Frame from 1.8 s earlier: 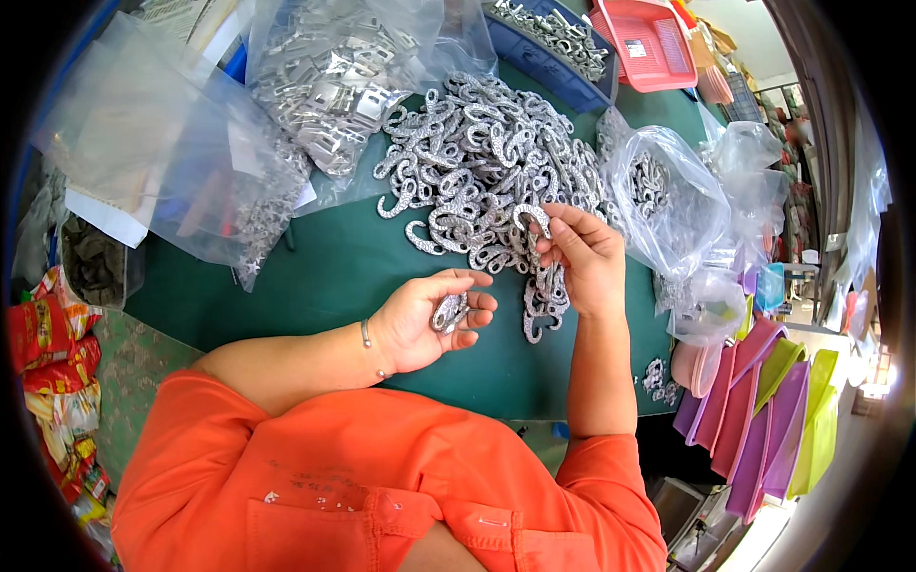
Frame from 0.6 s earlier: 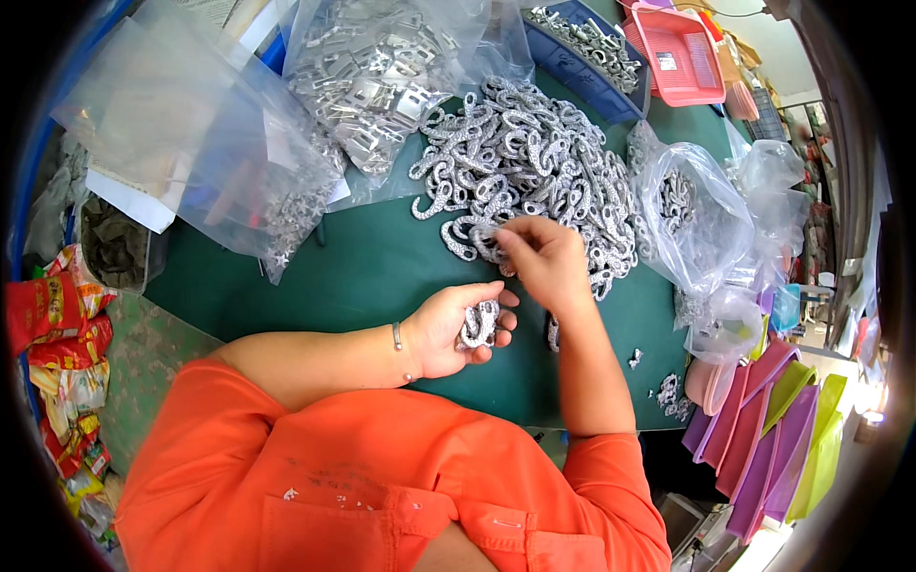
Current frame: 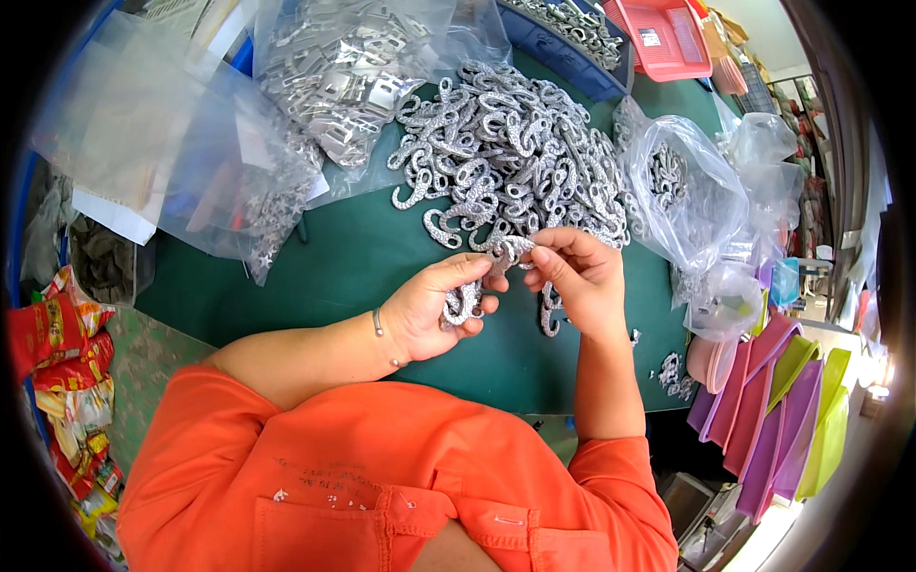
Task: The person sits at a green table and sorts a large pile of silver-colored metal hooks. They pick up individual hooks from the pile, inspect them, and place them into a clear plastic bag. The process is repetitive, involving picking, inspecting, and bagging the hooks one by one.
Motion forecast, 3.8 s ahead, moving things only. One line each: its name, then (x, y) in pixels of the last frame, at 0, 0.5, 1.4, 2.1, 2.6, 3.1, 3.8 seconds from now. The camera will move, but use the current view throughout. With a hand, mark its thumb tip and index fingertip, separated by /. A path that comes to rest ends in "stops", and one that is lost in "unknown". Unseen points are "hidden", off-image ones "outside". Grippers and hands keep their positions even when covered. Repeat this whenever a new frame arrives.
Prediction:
bunch of silver metal hooks: (461, 303) (459, 306) (459, 295) (470, 318) (469, 301) (470, 292) (713, 178)
silver metal hook: (510, 250) (505, 273) (518, 260) hidden hidden hidden hidden
left hand: (479, 255)/(498, 267) (484, 261)/(505, 265) (480, 252)/(487, 250) (491, 278)/(504, 285) (475, 255)/(499, 265) (434, 216)/(501, 244) (457, 233)/(504, 248)
right hand: (538, 250)/(530, 242) (524, 288)/(538, 281) (542, 267)/(530, 265) (483, 218)/(486, 201) (506, 238)/(510, 223) (464, 305)/(469, 262) (707, 167)/(723, 162)

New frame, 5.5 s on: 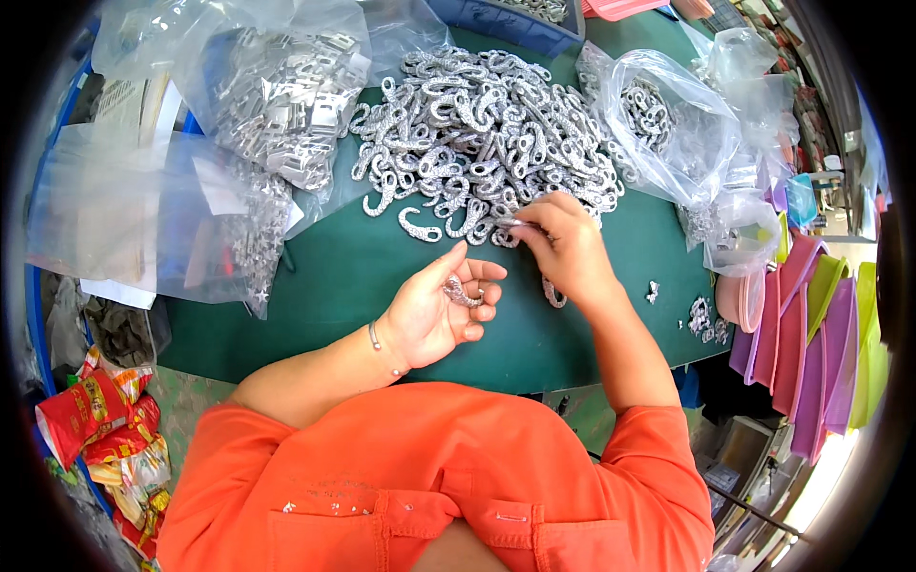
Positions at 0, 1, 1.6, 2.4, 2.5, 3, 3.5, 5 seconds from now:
silver metal hook: (511, 223) (540, 258) hidden hidden hidden hidden hidden hidden
right hand: (523, 228)/(522, 213) (546, 252)/(540, 243) (510, 291)/(517, 282) (517, 274)/(516, 273) (518, 256)/(522, 250) (556, 216)/(560, 214) (577, 222)/(564, 226) (528, 208)/(515, 212)

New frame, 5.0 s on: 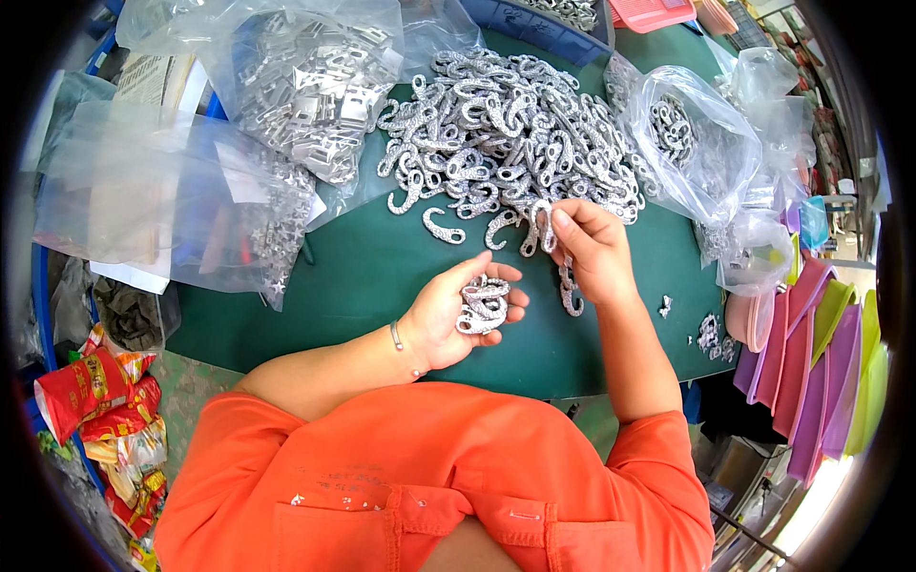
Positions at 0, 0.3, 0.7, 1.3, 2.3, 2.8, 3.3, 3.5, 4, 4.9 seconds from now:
bunch of silver metal hooks: (482, 305) (485, 308) (487, 303) (488, 304) (497, 297) (601, 221) hidden hidden hidden hidden
silver metal hook: (499, 227) (493, 228) (537, 237) hidden hidden hidden hidden hidden hidden hidden
left hand: (486, 257)/(514, 274) (490, 266)/(512, 278) (480, 250)/(517, 277) (486, 255)/(519, 272) (455, 231)/(527, 255) (475, 234)/(550, 277) (460, 193)/(447, 144) (461, 177)/(451, 130) (474, 211)/(477, 170) (497, 233)/(501, 188)
right hand: (554, 215)/(541, 219) (500, 253)/(509, 241) (559, 213)/(550, 226) (535, 251)/(552, 242) (470, 347)/(465, 277) (602, 203)/(603, 196) (519, 215)/(518, 184) (510, 212)/(509, 184) (539, 264)/(542, 249) (556, 232)/(565, 204)

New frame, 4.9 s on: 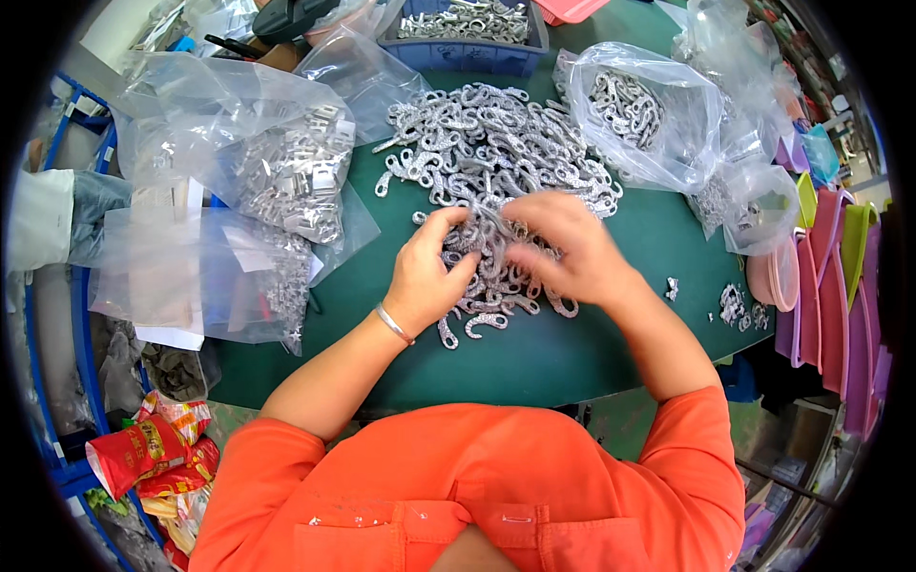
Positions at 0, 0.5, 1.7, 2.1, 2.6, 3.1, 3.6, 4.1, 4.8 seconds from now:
bunch of silver metal hooks: hidden (467, 273) (484, 305) (445, 337) (455, 277) (437, 263) (432, 262) (392, 249) (380, 279)
bunch of silver metal hooks: hidden hidden hidden hidden (545, 248) (540, 249) (545, 268) (542, 258) (567, 272)
left hand: (472, 256)/(465, 215) (457, 280)/(467, 259) (476, 295)/(485, 280) (451, 296)/(477, 306) (463, 284)/(463, 265) (456, 265)/(454, 256) (444, 261)/(439, 256) (426, 243)/(423, 236) (413, 282)/(410, 276)
right hand: (521, 243)/(521, 215) (568, 220)/(575, 197) (530, 275)/(516, 269) (514, 295)/(512, 288) (549, 224)/(545, 210) (564, 233)/(556, 226) (536, 271)/(538, 254) (537, 261)/(524, 243) (547, 267)/(542, 249)

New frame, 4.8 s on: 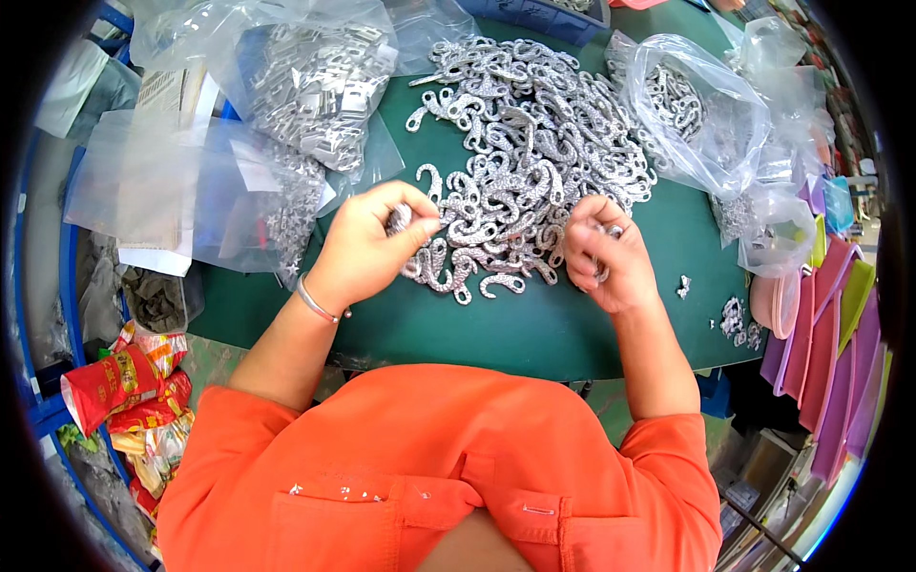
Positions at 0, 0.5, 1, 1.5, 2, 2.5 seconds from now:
bunch of silver metal hooks: (399, 219) (441, 275) (411, 233) (440, 255) hidden hidden
bunch of silver metal hooks: (601, 246) (519, 227) (550, 231) (501, 288) (648, 153) hidden
left hand: (435, 228)/(433, 221) (445, 293)/(439, 272) (445, 232)/(446, 228) (479, 262)/(471, 236) (478, 238)/(474, 232) (471, 250)/(472, 217)
right hand: (581, 237)/(579, 217) (535, 232)/(534, 221) (568, 218)/(559, 222) (518, 224)/(473, 260) (674, 132)/(637, 110) (551, 206)/(546, 171)

